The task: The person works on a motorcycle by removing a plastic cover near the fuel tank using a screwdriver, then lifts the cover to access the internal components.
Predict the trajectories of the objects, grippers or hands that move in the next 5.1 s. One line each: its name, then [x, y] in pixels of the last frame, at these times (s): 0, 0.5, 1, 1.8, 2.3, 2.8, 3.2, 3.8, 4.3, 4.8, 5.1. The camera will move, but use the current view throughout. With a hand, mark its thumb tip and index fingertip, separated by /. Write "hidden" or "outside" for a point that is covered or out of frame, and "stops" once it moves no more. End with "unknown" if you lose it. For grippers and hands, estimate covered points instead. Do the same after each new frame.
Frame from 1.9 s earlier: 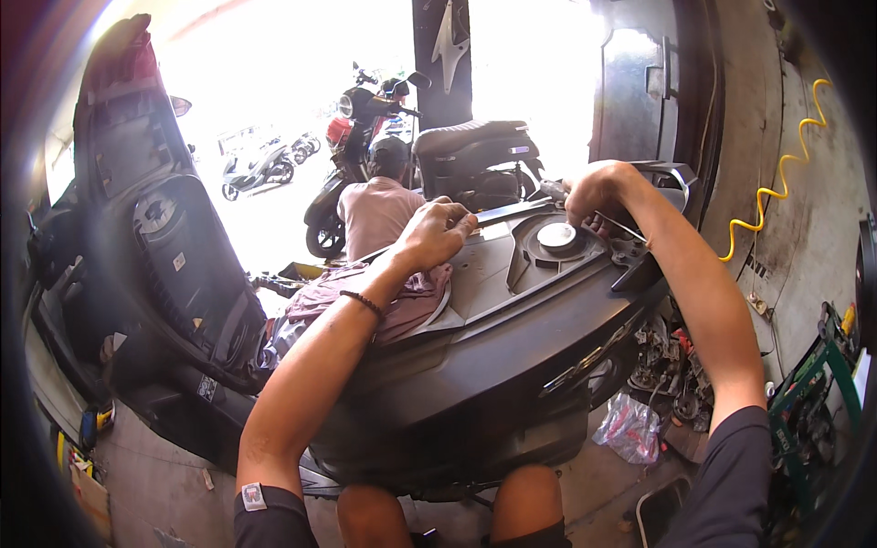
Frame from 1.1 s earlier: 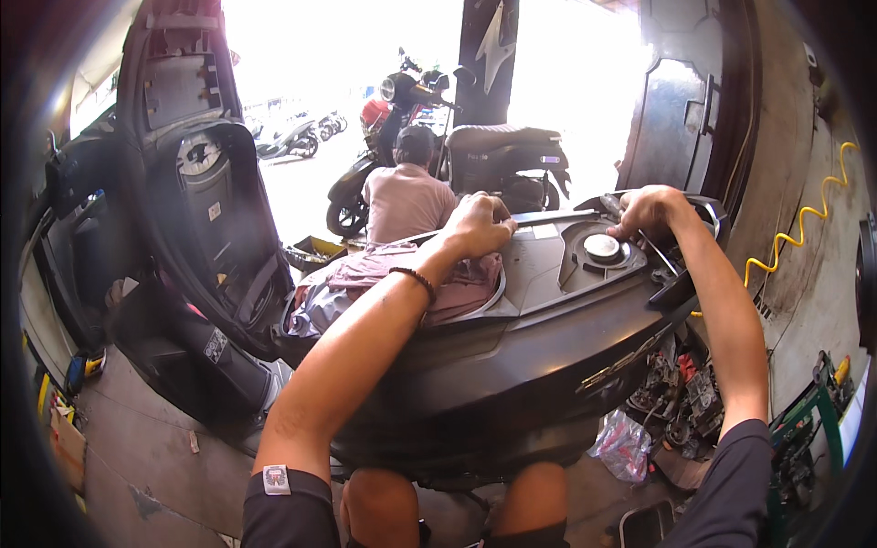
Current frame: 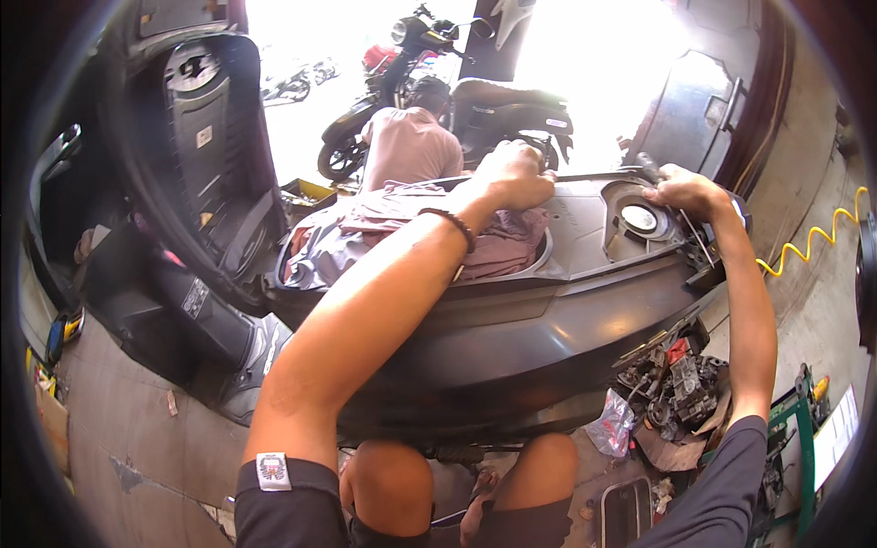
black-handled screwdriver: [674, 203] [681, 212] [690, 204] [608, 141] [503, 100] [623, 138] [578, 116] [695, 130] [699, 154] [694, 160] [699, 162]
gray plastic fuel tank cover: [603, 229] [602, 231] [601, 225] [563, 233] [552, 245] [560, 232] [566, 205] [556, 219] [605, 235] [598, 228] [589, 229]
left hand: [549, 178]/[536, 175] [545, 184]/[540, 174] [530, 184]/[541, 175] [506, 178]/[520, 174] [503, 174]/[516, 166] [504, 181]/[521, 179] [503, 164]/[517, 160] [515, 179]/[523, 174] [675, 257]/[672, 225] [670, 256]/[654, 223] [665, 255]/[669, 206]
right hand: [644, 198]/[659, 191] [638, 199]/[663, 204] [666, 184]/[679, 187] [603, 120]/[632, 88] [484, 155]/[477, 71] [608, 101]/[637, 89] [567, 100]/[605, 60] [674, 93]/[714, 77] [689, 144]/[691, 126] [685, 153]/[685, 136] [692, 157]/[690, 140]

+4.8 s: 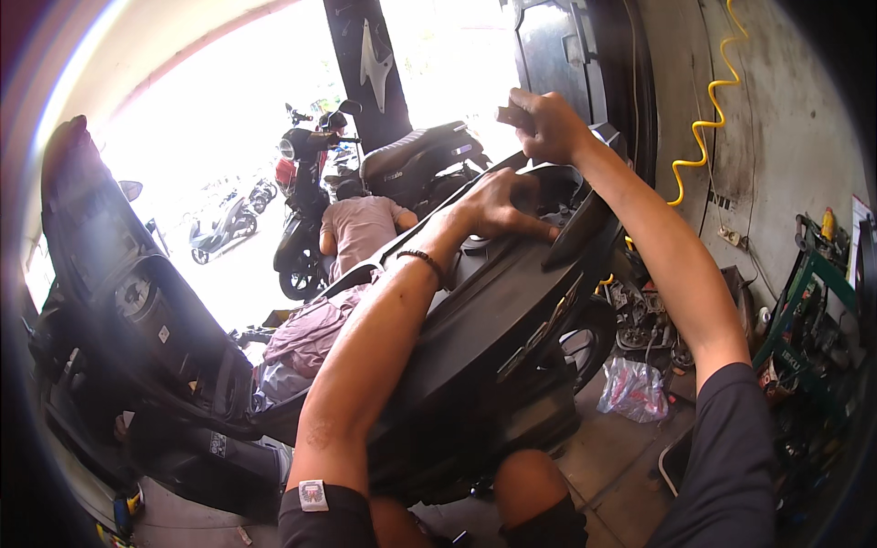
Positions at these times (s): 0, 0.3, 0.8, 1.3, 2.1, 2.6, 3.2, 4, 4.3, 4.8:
black-handled screwdriver: [537, 126] [541, 124] [558, 122] [552, 138] [541, 166] [518, 175] [540, 145] [438, 150] [466, 187] [529, 167]
gray plastic fuel tank cover: [473, 252] [469, 256] [483, 256] [470, 247] [451, 257] [469, 253] [473, 249] [478, 252] [475, 255] [466, 253]
left hand: [553, 235]/[533, 210] [552, 236]/[539, 184] [575, 198]/[548, 208] [555, 186]/[545, 176] [503, 189]/[487, 177] [442, 212]/[433, 214] [438, 211]/[432, 209] [459, 238]/[437, 211] [459, 244]/[433, 212] [463, 288]/[454, 206]
right hand: [525, 126]/[514, 111] [531, 125]/[520, 111] [543, 114]/[534, 106] [535, 99]/[532, 90] [551, 162]/[547, 157] [496, 199]/[486, 175] [509, 164]/[517, 145] [400, 149]/[419, 121] [421, 152]/[429, 141] [498, 116]/[501, 92]

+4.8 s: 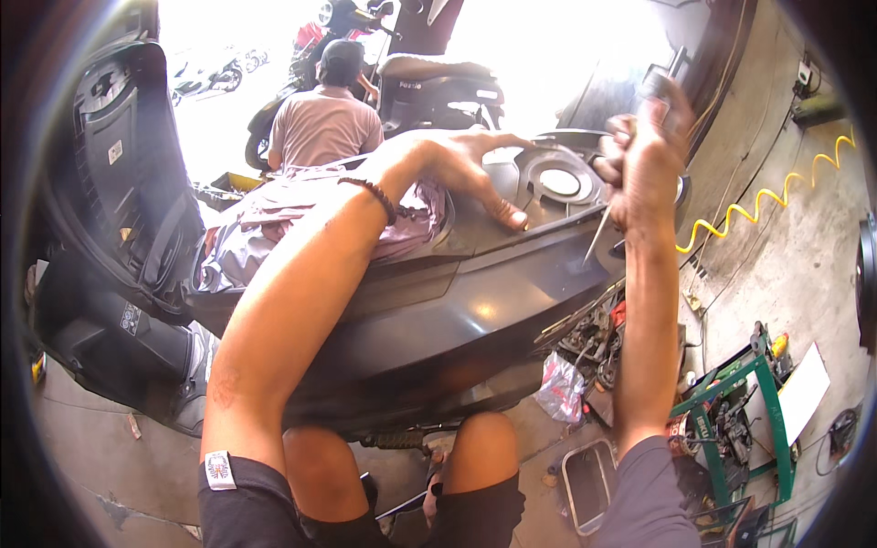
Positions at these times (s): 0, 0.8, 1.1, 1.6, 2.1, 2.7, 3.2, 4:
black-handled screwdriver: [628, 162] [590, 145] [569, 144] [632, 127] [663, 191] [658, 165] [649, 163] [576, 130]
gray plastic fuel tank cover: [518, 199] [524, 202] [503, 214] [517, 221] [521, 219] [509, 217] [500, 212] [499, 216]
left hand: [512, 233]/[518, 147] [520, 244]/[533, 169] [538, 236]/[553, 172] [586, 228]/[581, 203] [598, 243]/[617, 207] [539, 231]/[574, 217] [490, 234]/[530, 215] [518, 256]/[571, 211]
right hand: [635, 106]/[644, 89] [594, 75]/[602, 50] [557, 80]/[569, 61] [634, 97]/[650, 80] [712, 184]/[732, 165] [712, 150]/[740, 148] [689, 143]/[721, 130] [579, 74]/[587, 46]

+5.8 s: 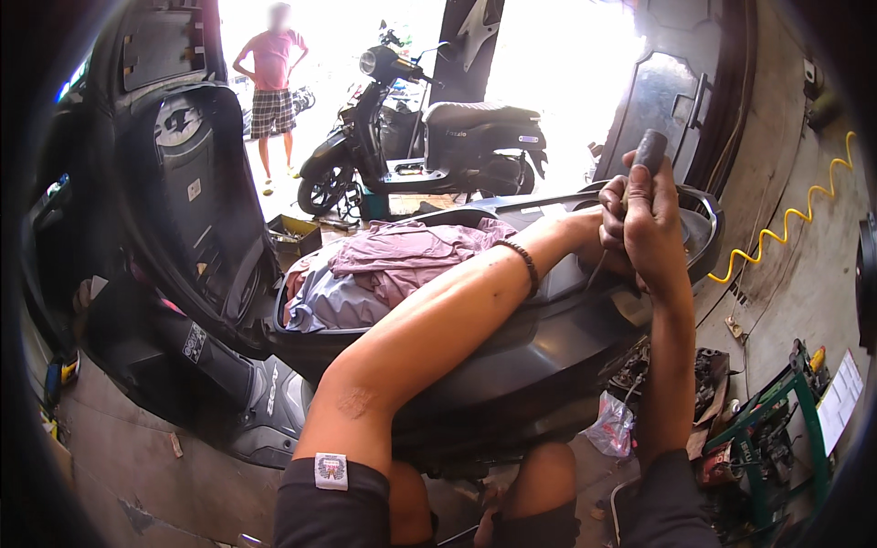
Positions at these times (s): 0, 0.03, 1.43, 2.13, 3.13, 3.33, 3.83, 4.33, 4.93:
black-handled screwdriver: [625, 199] [625, 198] [672, 217] [631, 185] [659, 193] [695, 302] [708, 302] [635, 198] [602, 192]
gray plastic fuel tank cover: [570, 271] [571, 270] [584, 270] [577, 266] [579, 268] [581, 268] [572, 263] [574, 268] [567, 246]
left hand: [631, 270]/[662, 231] [630, 270]/[661, 232] [636, 264]/[638, 226] [635, 257]/[642, 215] [642, 257]/[654, 216] [641, 264]/[655, 227] [640, 261]/[660, 228] [631, 257]/[629, 209] [549, 201]/[528, 191]
right hand: [637, 169]/[627, 155] [632, 165]/[623, 152] [704, 177]/[697, 154] [626, 147]/[624, 142] [683, 175]/[671, 169] [744, 306]/[738, 274] [771, 338]/[764, 296] [634, 209]/[630, 202] [586, 196]/[576, 185]

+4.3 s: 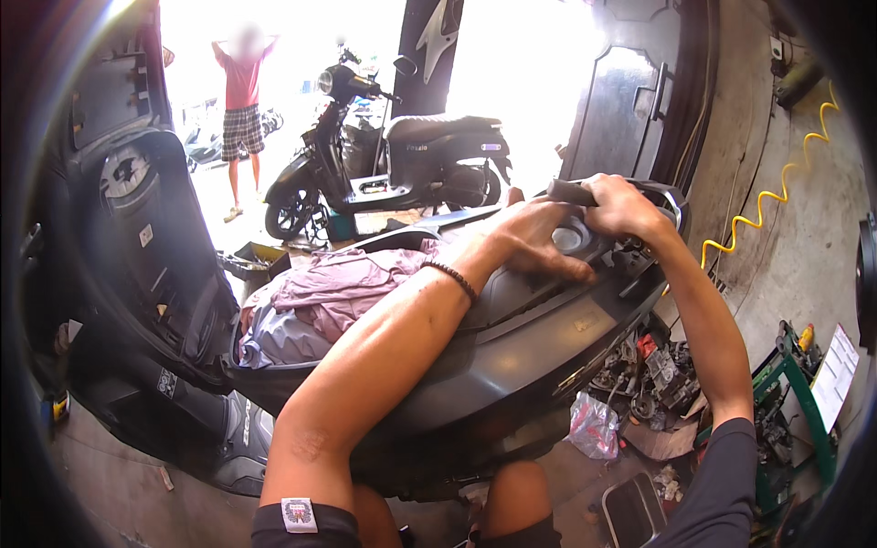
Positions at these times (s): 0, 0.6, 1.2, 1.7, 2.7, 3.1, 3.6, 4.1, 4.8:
black-handled screwdriver: [592, 200] [556, 198] [562, 191] [484, 105] [462, 145] [455, 146] [497, 159] [477, 171] [443, 139]
gray plastic fuel tank cover: [528, 281] [522, 258] [528, 256] [536, 255] [525, 258] [536, 258] [525, 256] stops
left hand: [587, 265]/[584, 213] [499, 213]/[478, 204] [503, 207]/[477, 195] [453, 218]/[463, 210] [469, 211]/[456, 201] [475, 209]/[466, 194] [472, 222]/[466, 207] [465, 222]/[453, 205] [461, 217]/[457, 186]
right hand: [592, 212]/[588, 205] [539, 204]/[528, 193] [546, 194]/[534, 183] [472, 125]/[460, 116] [446, 134]/[443, 124] [453, 148]/[446, 140] [497, 151]/[497, 152] [474, 173]/[473, 163] [441, 135]/[443, 135]

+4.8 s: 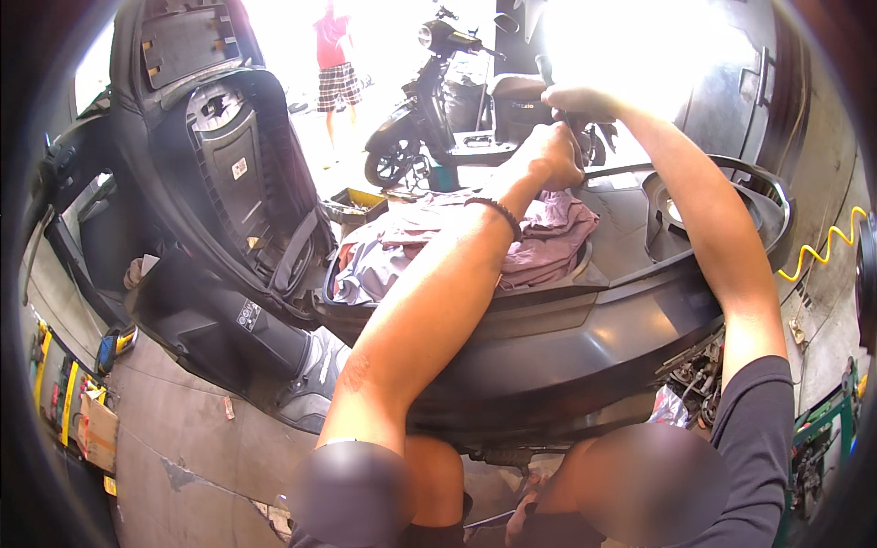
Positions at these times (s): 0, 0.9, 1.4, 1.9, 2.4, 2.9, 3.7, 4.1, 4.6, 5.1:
black-handled screwdriver: [552, 93] [696, 120] [667, 141] [701, 84] [735, 77] [735, 137] [712, 120] [717, 143] [688, 110] [636, 98]
gray plastic fuel tank cover: [637, 223] [636, 209] [630, 211] [644, 179] [661, 175] [681, 202] [661, 188] [676, 197] stops
left hand: [572, 174]/[568, 142] [579, 151]/[584, 145] [590, 150]/[583, 148] [610, 95]/[579, 107] [641, 77]/[595, 76] [630, 168]/[604, 150] [614, 188]/[599, 143] [585, 179]/[575, 155] [592, 197]/[585, 197] [621, 218]/[623, 209]
right hand: [550, 89]/[552, 90] [686, 133]/[685, 134] [655, 142]/[668, 151] [697, 101]/[671, 82] [719, 96]/[701, 73] [715, 157]/[724, 144] [711, 134]/[699, 123] [713, 149]/[722, 144] [695, 125]/[689, 115] [629, 103]/[631, 103]

